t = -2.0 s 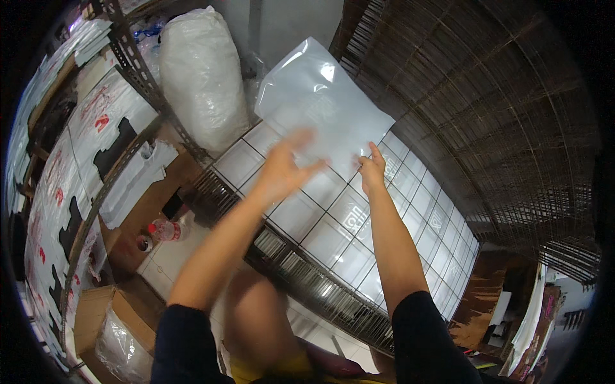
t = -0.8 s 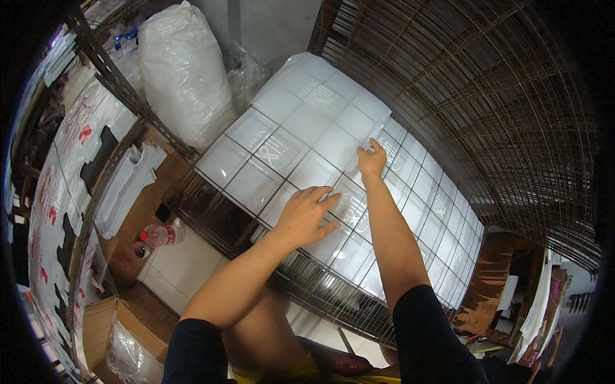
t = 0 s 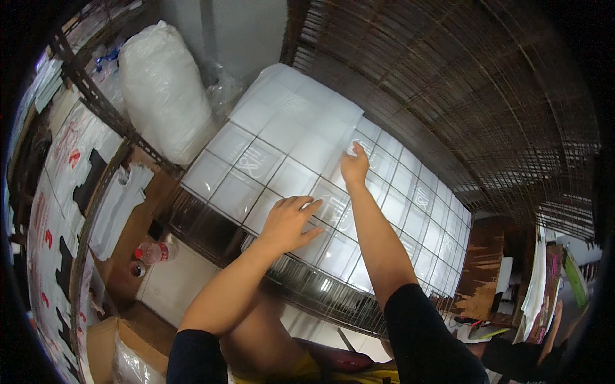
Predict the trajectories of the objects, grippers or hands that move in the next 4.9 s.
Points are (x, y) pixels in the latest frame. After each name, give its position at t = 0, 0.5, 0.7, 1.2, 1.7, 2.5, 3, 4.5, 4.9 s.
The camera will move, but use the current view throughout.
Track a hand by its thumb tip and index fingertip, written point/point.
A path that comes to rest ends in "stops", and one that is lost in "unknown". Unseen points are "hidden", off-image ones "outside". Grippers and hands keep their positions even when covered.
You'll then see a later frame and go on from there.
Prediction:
translucent plastic bag with white logo: hidden hidden hidden (540, 297) (549, 338) (479, 375) (425, 238) (363, 151) (362, 151)
left hand: (319, 230)/(319, 202) (303, 238)/(306, 213) (315, 263)/(320, 238) (361, 329)/(367, 309) (489, 313)/(469, 317) (434, 316)/(433, 323) (353, 162)/(347, 145) (291, 152)/(288, 144) (290, 152)/(286, 142)
right hand: (345, 154)/(355, 143) (465, 274)/(476, 265) (507, 308)/(513, 306) (530, 313)/(534, 309) unknown

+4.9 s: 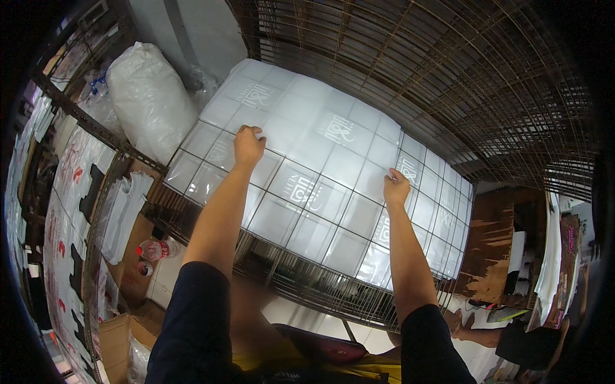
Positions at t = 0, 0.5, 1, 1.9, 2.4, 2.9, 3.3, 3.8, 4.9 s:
translucent plastic bag with white logo: hidden hidden hidden (559, 289) (556, 289) (561, 300) hidden outside (426, 179)
left hand: (263, 140)/(259, 131) (268, 181)/(261, 166) (333, 324)/(340, 301) (312, 292)/(309, 288) (307, 293)/(297, 282) (347, 303)/(345, 297) (478, 309)/(465, 310) (464, 295)/(455, 307) (348, 174)/(342, 162)
right hand: (386, 176)/(390, 170) (422, 239)/(426, 232) (527, 302)/(538, 300) (550, 287)/(562, 285) (550, 279)/(555, 274) (565, 307)/(570, 298) unknown

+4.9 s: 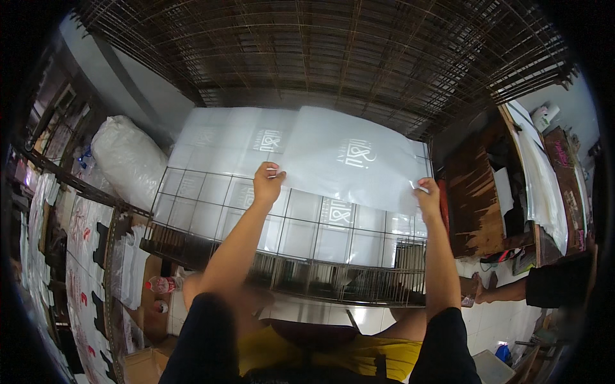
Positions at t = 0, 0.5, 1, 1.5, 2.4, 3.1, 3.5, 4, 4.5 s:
translucent plastic bag with white logo: hidden hidden hidden hidden (560, 207) (561, 202) (580, 277) (477, 331) (199, 157)
left hand: (284, 174)/(278, 166) (288, 177)/(286, 171) (287, 175)/(285, 172) (290, 190)/(282, 178) (310, 333)/(305, 316) (331, 326)/(326, 309) (484, 211)/(467, 232) (429, 243)/(410, 209) (131, 129)/(131, 119)
right hand: (417, 190)/(418, 182) (404, 185)/(404, 177) (403, 184)/(403, 178) (410, 203)/(414, 196) (525, 238)/(541, 231) (566, 222)/(570, 215) unknown

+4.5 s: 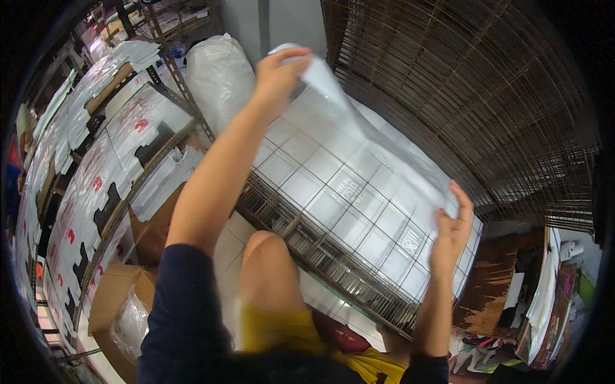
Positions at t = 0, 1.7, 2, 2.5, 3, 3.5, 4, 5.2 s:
translucent plastic bag with white logo: (370, 139) (291, 147) stops
translucent plastic bag with white logo: hidden hidden hidden hidden hidden hidden (548, 308) (477, 375)
left hand: (306, 64)/(306, 55) (235, 149)/(230, 143) (235, 149)/(230, 143) (237, 153)/(224, 143) (306, 223)/(307, 197) (336, 336)/(346, 316) (338, 323)/(338, 311) (467, 306)/(468, 289)
right hand: (439, 215)/(450, 185) (320, 205)/(323, 196) (319, 206)/(323, 196) (329, 215)/(334, 205) (483, 288)/(492, 284) (510, 329)/(524, 330) (540, 325)/(550, 322) unknown

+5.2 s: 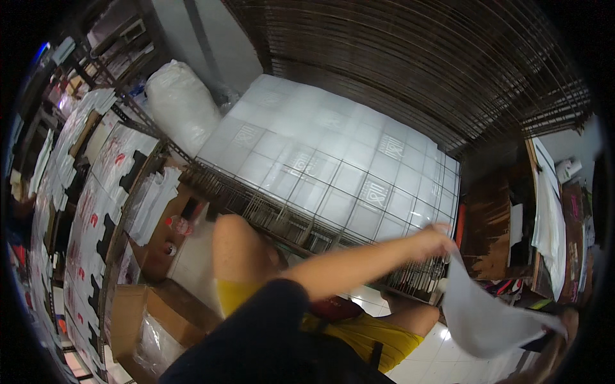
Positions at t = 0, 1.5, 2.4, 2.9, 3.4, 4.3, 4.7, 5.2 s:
translucent plastic bag with white logo: (485, 322) (310, 163) (312, 163) (310, 162) stops
translucent plastic bag with white logo: hidden hidden hidden hidden hidden (559, 236) (557, 241) (573, 248)
left hand: (453, 245)/(452, 229) (246, 174)/(245, 169) (246, 176)/(243, 171) (246, 175)/(243, 170) (245, 176)/(240, 169) (311, 269)/(315, 247) (326, 269)/(330, 250) (398, 281)/(404, 260)
right hand: (565, 319)/(570, 305) (355, 213)/(357, 207) (354, 211)/(357, 205) (353, 211)/(356, 205) (351, 212)/(355, 206) (557, 256)/(569, 257) (552, 240)/(561, 233) (587, 248)/(590, 239)

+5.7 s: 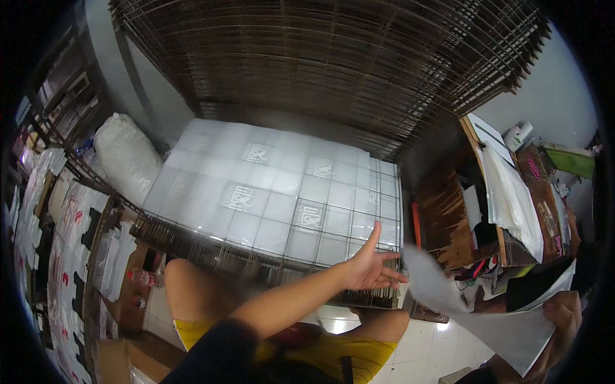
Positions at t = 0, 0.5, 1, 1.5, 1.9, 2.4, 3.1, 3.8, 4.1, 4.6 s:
translucent plastic bag with white logo: (490, 322) (418, 263) (365, 198) (324, 223) (317, 218) (323, 216) (317, 216) stops
left hand: (379, 224)/(401, 257) (340, 267)/(353, 289) (267, 197)/(272, 178) (261, 237)/(262, 229) (255, 235)/(256, 228) unknown
right hand: (535, 318)/(540, 300) (488, 199)/(478, 195) (475, 203)/(474, 192) (374, 253)/(376, 246) (371, 249)/(373, 239) (370, 247)/(373, 239) (371, 246)/(373, 240) (369, 245)/(373, 241) (403, 246)/(408, 243) (528, 236)/(536, 233)

